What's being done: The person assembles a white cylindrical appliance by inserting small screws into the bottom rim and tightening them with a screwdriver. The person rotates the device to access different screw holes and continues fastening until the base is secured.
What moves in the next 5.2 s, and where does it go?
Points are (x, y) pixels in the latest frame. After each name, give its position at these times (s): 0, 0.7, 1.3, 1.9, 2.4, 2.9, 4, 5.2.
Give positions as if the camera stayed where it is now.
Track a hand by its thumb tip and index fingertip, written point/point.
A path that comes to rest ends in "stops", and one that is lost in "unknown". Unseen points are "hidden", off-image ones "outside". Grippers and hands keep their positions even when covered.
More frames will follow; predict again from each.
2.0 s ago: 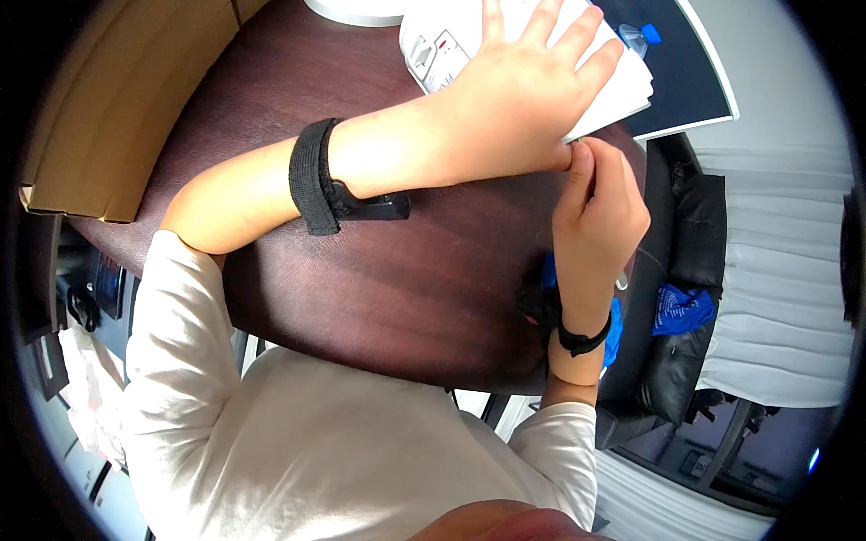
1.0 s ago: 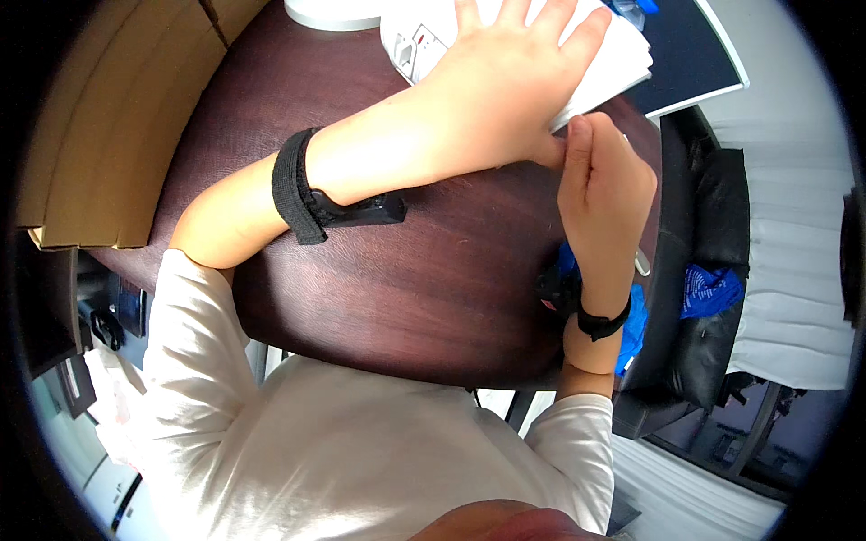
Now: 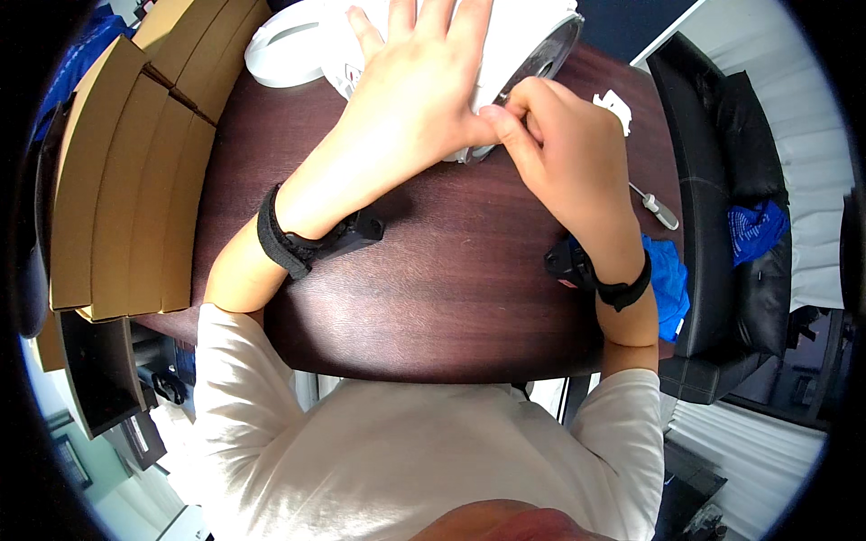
white cylindrical appliance with metal base: (460, 61) (460, 65) (458, 69) (466, 59) (467, 57) (462, 59) (461, 60) (364, 101)
small silver screw: (502, 96) hidden hidden (460, 90) (460, 90) (460, 90) (460, 90) hidden
small silver screw: hidden hidden hidden hidden hidden (567, 151) (610, 48) (493, 97)
left hand: (483, 105)/outside (486, 107)/outside (486, 106)/outside (461, 90)/outside (477, 87)/outside (467, 99)/outside (417, 92)/outside (360, 108)/(399, 15)
right hand: (492, 107)/(519, 118) (491, 89)/(506, 108) (489, 100)/(506, 106) (643, 77)/(644, 104) (587, 149)/(590, 142) (569, 148)/(576, 145) (609, 48)/(598, 51) (491, 103)/(494, 105)

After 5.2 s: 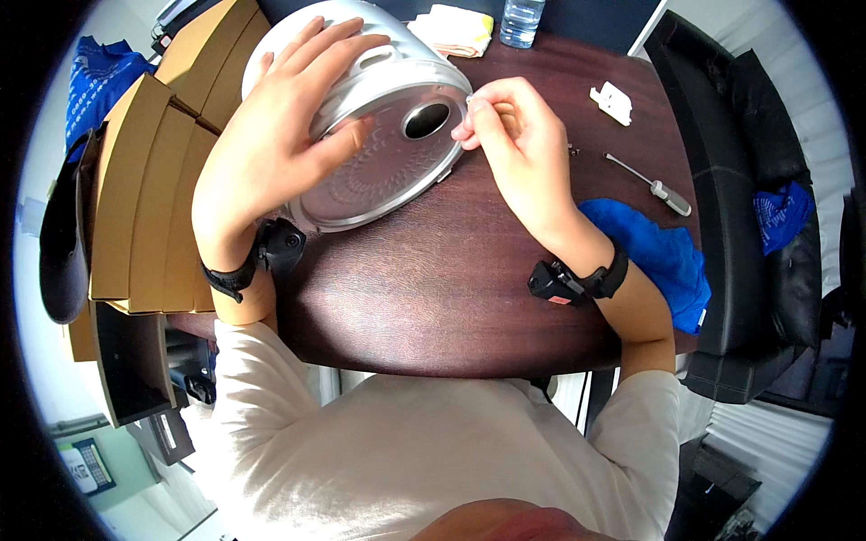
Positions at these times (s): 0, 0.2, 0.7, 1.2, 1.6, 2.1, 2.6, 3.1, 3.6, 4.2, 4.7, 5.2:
small silver screw: (470, 99) (461, 92) (469, 78) (458, 72) (451, 74) stops
left hand: (352, 121)/(373, 41) (352, 124)/(370, 46) (397, 106)/(373, 47) (408, 102)/(368, 48) stops
right hand: (468, 104)/(472, 105) (461, 97)/(461, 100) (467, 83)/(469, 83) (452, 83)/(469, 84) (445, 80)/(465, 83) (440, 85)/(465, 94) (442, 85)/(462, 87) (441, 77)/(459, 79) (446, 67)/(443, 95) (441, 78)/(461, 81) stops

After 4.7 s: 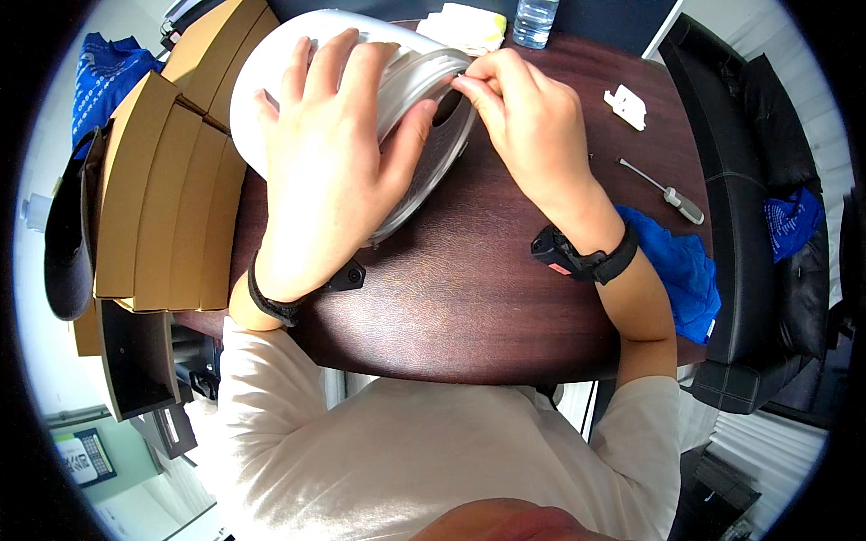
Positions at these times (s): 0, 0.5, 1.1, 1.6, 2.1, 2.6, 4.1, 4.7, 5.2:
white cylindrical appliance with metal base: (350, 116) (350, 117) (349, 117) (348, 118) (348, 120) (346, 121) (352, 118) (361, 117) (375, 118)
right hand: (454, 89)/(477, 75) (456, 83)/(474, 79) (457, 73)/(460, 89) (458, 83)/(472, 77) (454, 73)/(469, 80) (457, 80)/(474, 83) (469, 70)/(481, 59) (453, 79)/(459, 72) (444, 76)/(443, 70)

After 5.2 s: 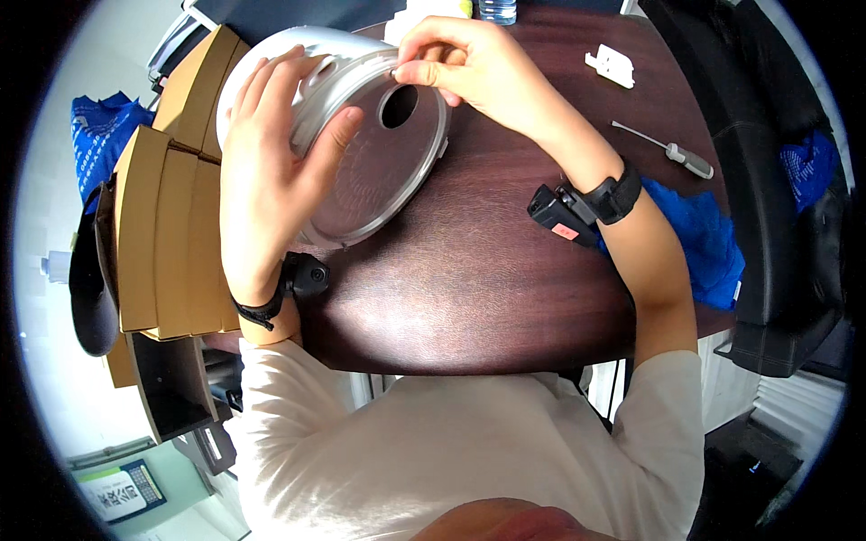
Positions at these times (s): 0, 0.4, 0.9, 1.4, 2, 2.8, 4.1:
white cylindrical appliance with metal base: (332, 133) (337, 133) (319, 155) (285, 180) (280, 192) (292, 175) (319, 141)
small silver screw: (394, 72) (316, 163) stops
small silver screw: hidden hidden hidden hidden hidden (576, 121) (406, 102)
left hand: (356, 114)/(314, 65) (348, 115)/(312, 66) (296, 178)/(262, 129) (277, 227)/(238, 186) (270, 245)/(219, 218) (291, 204)/(242, 164) (311, 175)/(255, 124)
right hand: (394, 76)/(394, 69) (466, 52)/(475, 49) (588, 107)/(599, 106) (577, 118)/(597, 126) (572, 123)/(601, 126) (580, 120)/(595, 123) (411, 113)/(422, 104)

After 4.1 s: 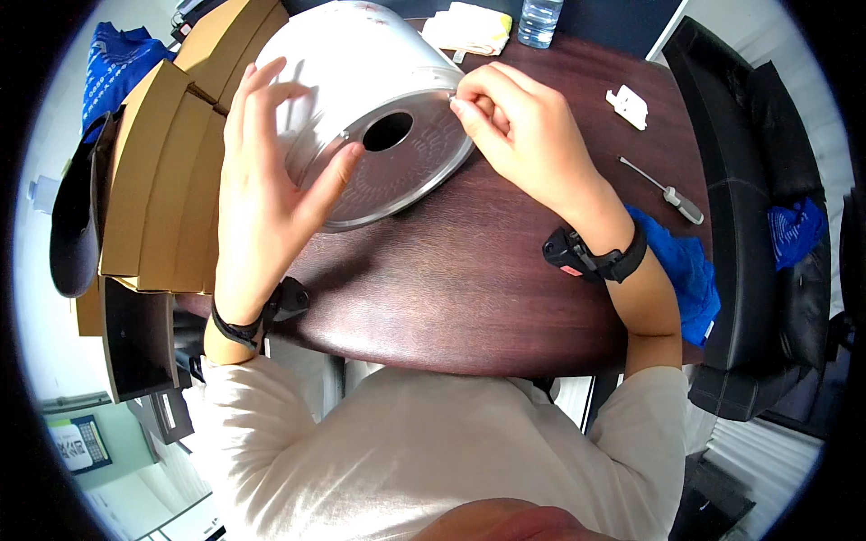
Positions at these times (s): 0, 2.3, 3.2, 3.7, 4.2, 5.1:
small silver screw: (452, 97) (465, 93) stops
left hand: (344, 145)/(303, 80) (397, 106)/(356, 65) (405, 100)/(362, 65) unknown
right hand: (455, 109)/(466, 103) (464, 101)/(467, 106) (467, 104)/(478, 96) (469, 92)/(479, 97) (474, 95)/(486, 109) (471, 105)/(484, 120)

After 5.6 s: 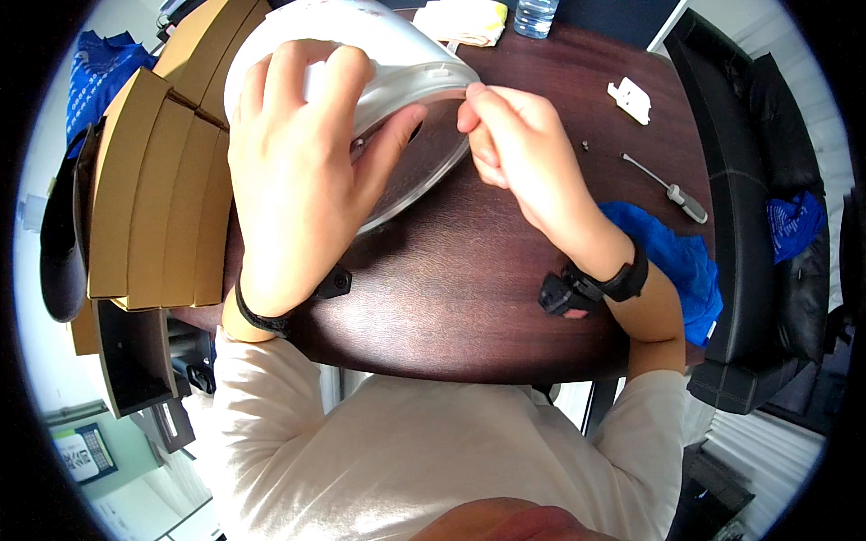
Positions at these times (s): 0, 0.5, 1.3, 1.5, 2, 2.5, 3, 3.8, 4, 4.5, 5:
white cylindrical appliance with metal base: (349, 108) (348, 106) (350, 104) (350, 107) (350, 106) (347, 108) (348, 107) (349, 107) (349, 108) (355, 111) (393, 97)
left hand: (400, 107)/(354, 70) (397, 108)/(352, 68) (400, 109)/(350, 68) (399, 110)/(354, 65) (398, 109)/(354, 69) (396, 105)/(347, 66) (395, 108)/(349, 65) (394, 107)/(355, 70) (389, 103)/(344, 65) (382, 104)/(342, 60) (368, 67)/(316, 52)
right hand: (469, 89)/(461, 119) (474, 102)/(493, 102) (472, 95)/(477, 113) (465, 103)/(488, 104) (474, 90)/(472, 115) (474, 101)/(489, 96) (465, 102)/(480, 91) (458, 100)/(475, 98) (451, 96)/(480, 86) (455, 135)/(492, 111) (483, 99)/(505, 69)

